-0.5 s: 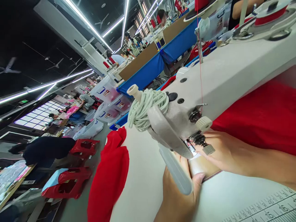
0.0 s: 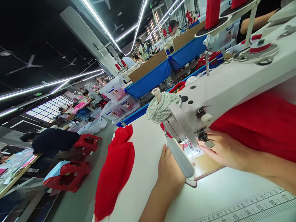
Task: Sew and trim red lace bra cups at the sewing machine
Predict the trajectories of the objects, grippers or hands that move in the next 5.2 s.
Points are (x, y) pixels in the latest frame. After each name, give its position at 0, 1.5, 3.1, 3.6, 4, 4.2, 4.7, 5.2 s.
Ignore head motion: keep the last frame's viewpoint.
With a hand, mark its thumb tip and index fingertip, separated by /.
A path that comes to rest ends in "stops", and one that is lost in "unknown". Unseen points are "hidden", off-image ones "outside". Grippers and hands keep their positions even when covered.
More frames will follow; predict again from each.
red lace bra cup: (178, 142) (185, 191) (182, 184) (184, 185) (184, 184) (185, 183) stops
red-handled thread snips: hidden hidden hidden hidden hidden (235, 197) (227, 191) (221, 189)
left hand: (190, 163)/(183, 144) (193, 184)/(192, 179) (193, 181)/(198, 184) (191, 180)/(198, 185) (193, 180)/(197, 184) (194, 182)/(198, 184) (194, 183)/(199, 186) (196, 183)/(202, 188)
right hand: (202, 143)/(200, 149) (205, 173)/(207, 175) unknown

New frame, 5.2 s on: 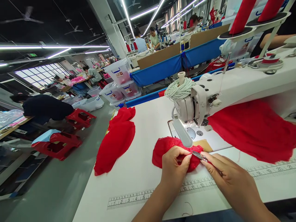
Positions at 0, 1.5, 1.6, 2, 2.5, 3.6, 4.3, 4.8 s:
red lace bra cup: (178, 153) (190, 165) (191, 163) (201, 176) (222, 202) (210, 178) (208, 177) (206, 176)
red-handled thread snips: (206, 161) (222, 161) (223, 165) hidden hidden (224, 153) (231, 156) (222, 163)
left hand: (188, 155)/(192, 158) (197, 156)/(191, 160) (198, 157)/(191, 161) unknown
right hand: (207, 159)/(199, 154) (210, 157)/(207, 149) (208, 158)/(203, 153) unknown

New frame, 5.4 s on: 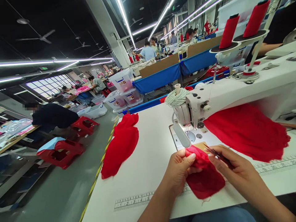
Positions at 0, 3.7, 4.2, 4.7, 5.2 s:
red lace bra cup: (203, 173) (128, 120) (125, 122) stops
red lace bra cup: hidden hidden (116, 150) (164, 175) (165, 184)
red-handled thread snips: (218, 156) hidden hidden (250, 173) (250, 173)
left hand: (199, 154)/(201, 157) (128, 118)/(126, 116) (116, 131)/(115, 130) (162, 185)/(161, 177) (160, 170)/(159, 171)

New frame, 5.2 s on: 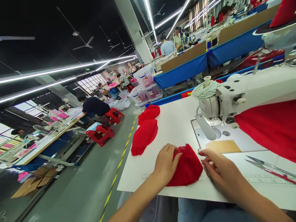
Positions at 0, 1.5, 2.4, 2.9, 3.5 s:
red lace bra cup: (185, 166) (209, 165) (215, 156) (213, 153) (203, 154)
left hand: (181, 155)/(179, 156) (210, 147)/(205, 150) (210, 143)/(212, 142) (199, 141)/(202, 139) (187, 141)/(189, 140)
right hand: (205, 159)/(199, 157) (221, 142)/(214, 141) (229, 167)/(223, 157) (231, 167)/(225, 160) (221, 150)/(213, 148)

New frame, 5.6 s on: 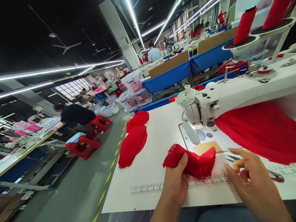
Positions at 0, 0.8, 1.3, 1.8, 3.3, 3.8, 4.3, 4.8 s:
red lace bra cup: (192, 162) (198, 173) (198, 175) (204, 180) (205, 186) (205, 185) (209, 182) (215, 182)
left hand: (187, 153)/(184, 153) (188, 148)/(190, 151) (183, 140)/(183, 150) (196, 152)/(194, 156) (199, 151)/(197, 161) (193, 149)/(193, 158) (199, 152)/(197, 162) (206, 153)/(202, 158)
right hand: (222, 167)/(222, 158) (211, 175)/(219, 193) unknown

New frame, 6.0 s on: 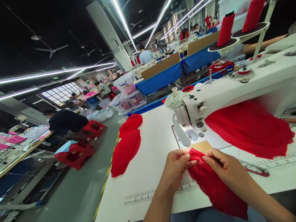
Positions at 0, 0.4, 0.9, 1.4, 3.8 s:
red lace bra cup: (215, 185) (214, 186) (216, 185) (183, 166) (246, 127)
left hand: (197, 153)/(196, 158) (195, 152)/(194, 159) (205, 175)/(201, 173) (173, 157)/(174, 156) (248, 102)/(239, 104)
right hand: (204, 156)/(210, 167) (204, 156)/(209, 166) (199, 154)/(203, 165) (209, 156)/(206, 157) (267, 115)/(267, 125)

